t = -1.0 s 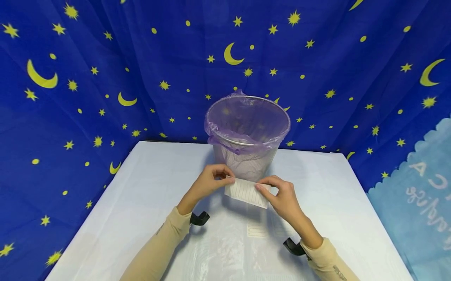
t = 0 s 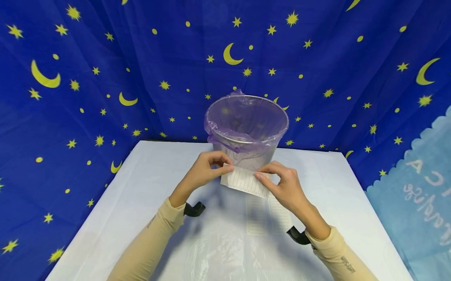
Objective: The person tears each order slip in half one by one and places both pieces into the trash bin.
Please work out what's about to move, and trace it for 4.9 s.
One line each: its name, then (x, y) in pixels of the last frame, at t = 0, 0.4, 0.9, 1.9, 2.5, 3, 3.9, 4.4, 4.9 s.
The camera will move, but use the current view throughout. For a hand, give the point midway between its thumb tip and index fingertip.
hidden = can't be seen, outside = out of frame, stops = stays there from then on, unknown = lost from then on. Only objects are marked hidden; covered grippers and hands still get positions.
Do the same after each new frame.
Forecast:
white lined paper order slip: (245, 181) (245, 176) (249, 169) (251, 153) (253, 138) (257, 128) (256, 120) (257, 121) (255, 124)
left hand: (231, 168) (231, 163) (234, 156) (234, 140) (237, 125) (241, 115) (243, 108) (240, 109) (238, 112)
right hand: (255, 175) (255, 171) (259, 162) (262, 145) (264, 129) (267, 117) (266, 111) (266, 112) (263, 114)

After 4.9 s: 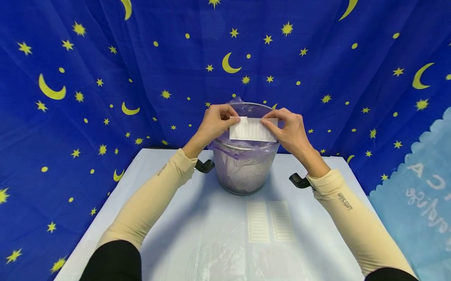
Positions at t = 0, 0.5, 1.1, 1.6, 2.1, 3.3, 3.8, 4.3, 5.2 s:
white lined paper order slip: (253, 130) (257, 129) (260, 124) (263, 121) hidden hidden hidden hidden hidden
left hand: (237, 119) (239, 120) (233, 117) (231, 112) (226, 110) (198, 119) (197, 129) (199, 137) (201, 151)
right hand: (261, 120) (266, 118) (275, 114) (275, 111) (279, 109) (296, 129) (297, 139) (293, 149) (289, 164)

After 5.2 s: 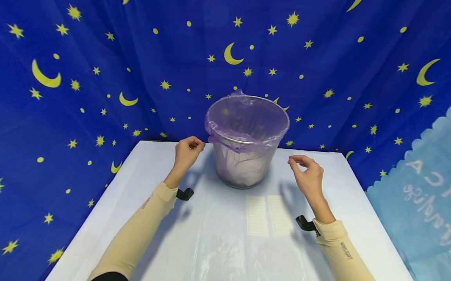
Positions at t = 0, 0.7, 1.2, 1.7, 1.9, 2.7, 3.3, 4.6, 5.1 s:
white lined paper order slip: (256, 215) (256, 215) (256, 215) (256, 215) (256, 215) (256, 215) (256, 215) (255, 216) (255, 205)
left hand: (202, 145) (205, 153) (205, 158) (207, 166) (209, 168) (211, 178) (211, 181) (236, 202) (243, 210)
right hand: (289, 159) (287, 167) (282, 173) (278, 178) (277, 181) (270, 188) (255, 200) (253, 207) (256, 197)

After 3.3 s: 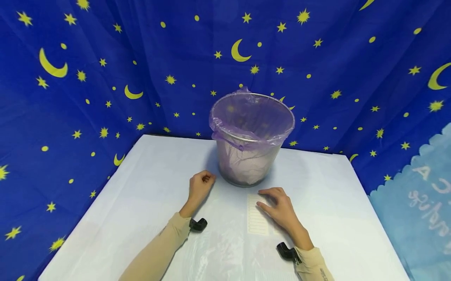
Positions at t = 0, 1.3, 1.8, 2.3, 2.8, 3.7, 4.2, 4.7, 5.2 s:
white lined paper order slip: (257, 215) (256, 215) (257, 204) (256, 202) (250, 208) (250, 214) (249, 209) (250, 202) (252, 193)
left hand: (213, 178) (238, 201) (244, 208) (242, 203) (240, 199) (245, 201) (247, 196) (247, 189) (249, 180)
right hand: (257, 199) (255, 206) (258, 196) (258, 197) (251, 205) (249, 205) (249, 199) (250, 191) (252, 183)

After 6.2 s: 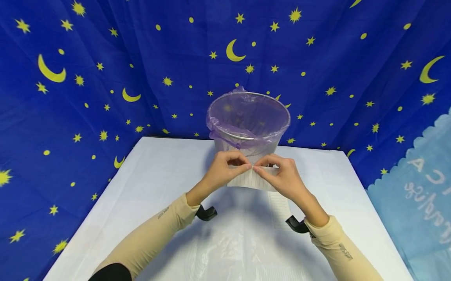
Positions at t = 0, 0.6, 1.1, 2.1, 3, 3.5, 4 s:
white lined paper order slip: (252, 178) (252, 172) (252, 166) (255, 147) (257, 133) (256, 121) (256, 110)
left hand: (249, 166) (250, 160) (251, 154) (254, 133) (255, 117) (255, 105) (255, 95)
right hand: (253, 169) (254, 162) (255, 155) (259, 135) (260, 118) (259, 106) (259, 97)

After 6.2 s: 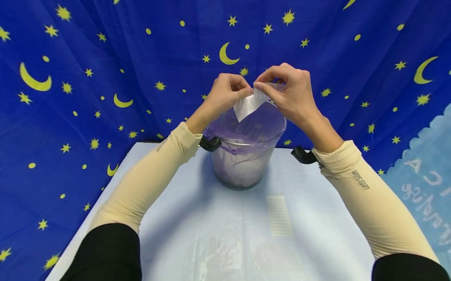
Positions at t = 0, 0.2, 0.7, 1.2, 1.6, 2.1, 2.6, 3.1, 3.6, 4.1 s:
white lined paper order slip: (252, 102) (251, 102) (241, 114) (256, 134) hidden hidden hidden hidden hidden hidden
left hand: (249, 93) (248, 97) (247, 101) (236, 96) (232, 101) (212, 99) (203, 104) (201, 111) (197, 117) (199, 128)
right hand: (255, 82) (256, 79) (265, 68) (261, 77) (266, 85) (288, 92) (296, 102) (295, 113) (295, 123) (291, 134)

